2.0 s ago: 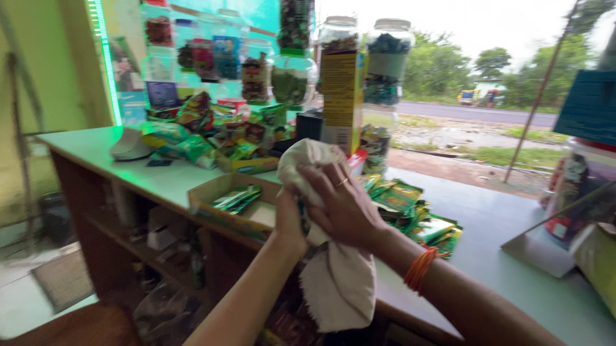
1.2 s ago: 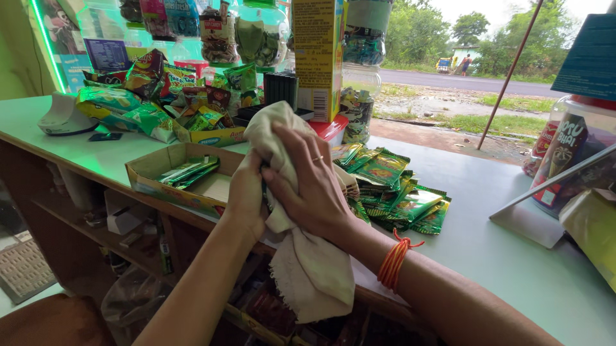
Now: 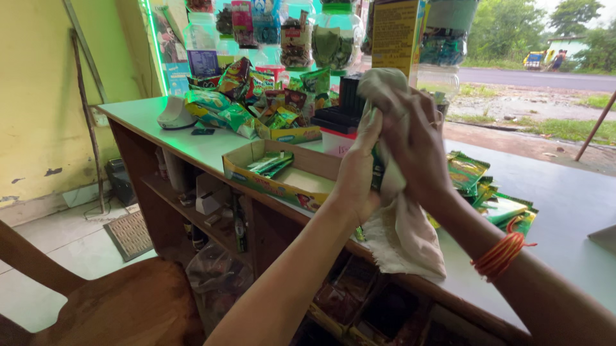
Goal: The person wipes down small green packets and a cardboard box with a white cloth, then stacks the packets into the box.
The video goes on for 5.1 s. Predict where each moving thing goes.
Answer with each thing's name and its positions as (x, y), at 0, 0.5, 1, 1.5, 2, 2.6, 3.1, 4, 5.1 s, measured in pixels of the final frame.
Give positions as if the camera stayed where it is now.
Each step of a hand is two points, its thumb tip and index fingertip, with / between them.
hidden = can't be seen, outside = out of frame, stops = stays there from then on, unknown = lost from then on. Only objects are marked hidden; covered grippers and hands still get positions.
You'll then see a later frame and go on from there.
white cloth: (399, 183) (385, 184) (392, 169) (416, 177) (414, 166) (451, 140) (447, 165) (504, 182) (420, 179)
small green packets: (377, 168) (381, 168) (385, 167) (390, 167) (378, 177) (383, 142) (406, 155) (444, 200) hidden
small green packets: (269, 163) (269, 163) (269, 163) (269, 163) (269, 163) (269, 163) (269, 163) (269, 163) (314, 108)
left hand: (370, 123)/(385, 112) (376, 106)/(371, 85) (377, 101)/(398, 84) (385, 110)/(409, 110) (362, 117)/(406, 111) (379, 124)/(377, 119) (405, 118)/(428, 112) (446, 146)/(436, 133) (313, 103)/(304, 110)
right hand: (381, 127)/(384, 93) (406, 132)/(410, 100) (391, 145)/(408, 91) (418, 103)/(422, 82) (382, 141)/(375, 107) (470, 89)/(491, 55) (421, 112)/(430, 89) (484, 119)/(493, 116) (397, 129)/(400, 114)

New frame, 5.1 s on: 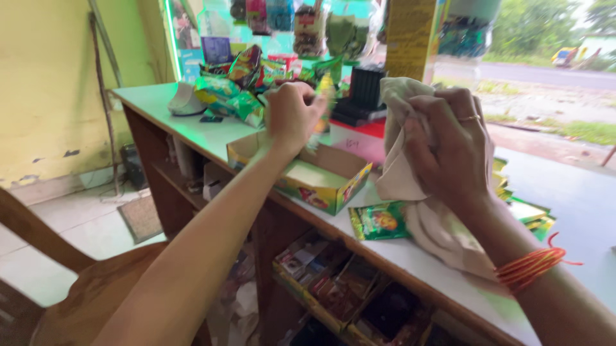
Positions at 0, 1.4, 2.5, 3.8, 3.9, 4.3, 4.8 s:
white cloth: (428, 183) (448, 178) (410, 168) (487, 195) (477, 193) (416, 210) (412, 215)
small green packets: (322, 104) (429, 126) hidden (452, 176) (452, 176) hidden hidden
left hand: (322, 98)/(313, 106) (418, 94)/(449, 96) (384, 122)/(412, 83) (442, 158)/(423, 132) (396, 141)/(389, 124) (296, 170)/(280, 155) (289, 129)/(280, 128)
right hand: (407, 129)/(411, 114) (436, 107)/(462, 68) (380, 154)/(395, 91) (491, 124)/(505, 100) (464, 128)/(476, 98) (378, 167)/(370, 137) (374, 168)/(367, 139)

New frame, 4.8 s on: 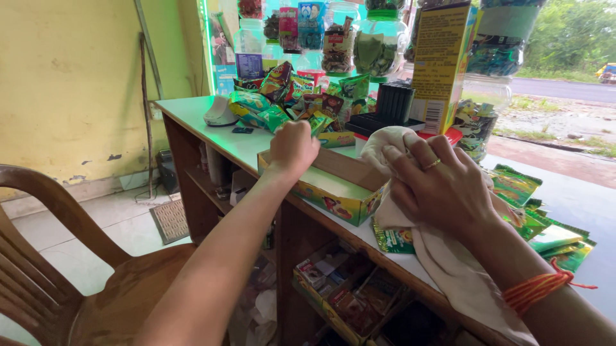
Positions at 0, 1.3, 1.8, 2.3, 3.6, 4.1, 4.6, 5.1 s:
white cloth: (433, 226) (465, 194) (474, 203) (417, 198) (613, 171) (438, 98) (223, 194) (193, 228)
yellow-green cardboard box: (329, 185) (329, 185) (329, 185) (329, 185) (329, 185) (310, 187) (114, 168) (113, 183)
small green packets: hidden (427, 143) (437, 153) hidden (422, 220) (422, 220) (422, 220) hidden
left hand: (312, 139)/(304, 138) (417, 105)/(468, 104) (440, 118)/(447, 107) (412, 139)/(428, 105) (342, 155)/(303, 140) (295, 176)/(298, 185) (164, 157)/(193, 169) (70, 199)/(102, 207)
right hand: (395, 178)/(388, 149) (444, 123)/(464, 67) (482, 109)/(486, 84) (412, 156)/(418, 108) outside (416, 32)/outside (170, 181)/(167, 148) (219, 171)/(210, 168)

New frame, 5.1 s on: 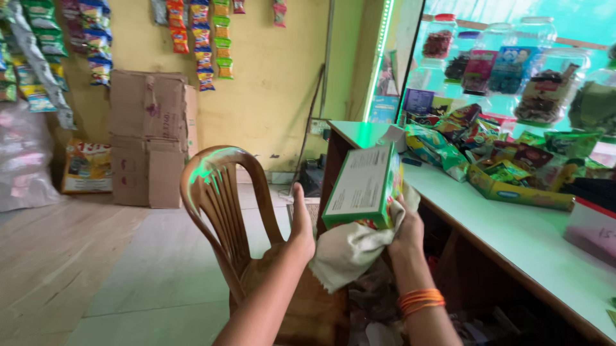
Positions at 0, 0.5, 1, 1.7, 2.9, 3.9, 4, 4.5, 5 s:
white cloth: (361, 240) (372, 273) (357, 253) (369, 225) (388, 216) (393, 229) (386, 225) (413, 211) (382, 251)
yellow-green cardboard box: (364, 187) (371, 209) (332, 204) (335, 211) (358, 206) (359, 213) (355, 209) (367, 223) (361, 225)
left hand: (296, 186)/(300, 197) (309, 200)/(310, 201) (335, 219)/(331, 206) (331, 223)/(347, 228) (344, 212)/(358, 219) (347, 217)/(363, 224) (344, 216)/(358, 220) (343, 230)/(345, 246) (334, 234)/(332, 253)
right hand: (401, 196)/(391, 191) (405, 225)/(397, 217) (343, 223)/(343, 210) (343, 201)/(362, 159) (377, 195)/(384, 164) (383, 203)/(374, 174) (371, 203)/(371, 168) (383, 218)/(381, 208) (387, 221)/(387, 199)

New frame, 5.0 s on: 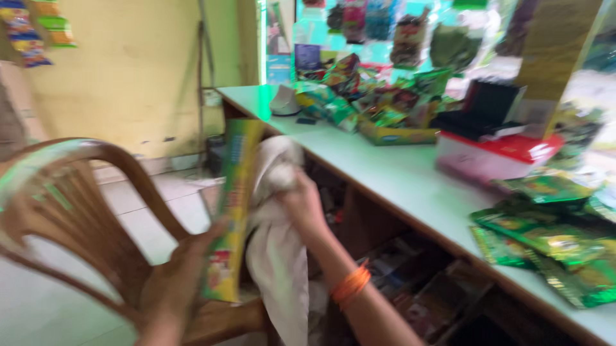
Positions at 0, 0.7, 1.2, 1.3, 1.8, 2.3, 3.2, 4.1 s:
white cloth: (277, 226) (308, 185) (271, 248) (260, 241) (253, 284) (265, 279) (301, 273) (296, 263)
yellow-green cardboard box: (234, 211) (245, 230) (234, 235) (230, 233) (241, 227) (244, 224) (227, 256) (240, 266)
left hand: (219, 224)/(226, 243) (228, 238)/(248, 232) (219, 247)/(238, 249) (220, 242)/(239, 246) (222, 240)/(247, 240) (230, 237)/(249, 235) (216, 280)/(145, 224) (231, 297)/(213, 262)
right hand: (276, 193)/(272, 170) (286, 201)/(280, 187) (253, 206)/(257, 173) (247, 207)/(249, 170) (255, 292)/(227, 269) (268, 252)/(256, 240) (291, 263)/(281, 235) (304, 228)/(296, 210)

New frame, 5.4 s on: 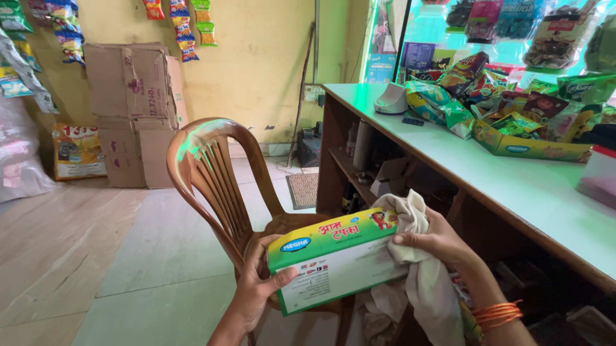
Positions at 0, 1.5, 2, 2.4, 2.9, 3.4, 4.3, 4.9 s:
white cloth: (424, 264) (398, 251) (353, 255) (385, 257) (374, 278) (390, 298) (323, 253) (319, 240)
yellow-green cardboard box: (337, 259) (305, 251) (319, 255) (337, 246) (341, 252) (338, 268) (383, 226) (373, 205)
left hand: (296, 271)/(287, 240) (323, 277)/(313, 256) (332, 280)/(318, 259) (328, 280)/(317, 261) (337, 288)/(322, 274) (329, 282)/(308, 245) (334, 278)/(331, 248) (328, 268)/(320, 246)
right hand: (395, 239)/(394, 206) (417, 207)/(435, 196) (333, 268)/(339, 248) (411, 222)/(402, 218) (395, 228)/(385, 224) (365, 271)/(366, 226) (310, 292)/(320, 251) (331, 278)/(320, 250)

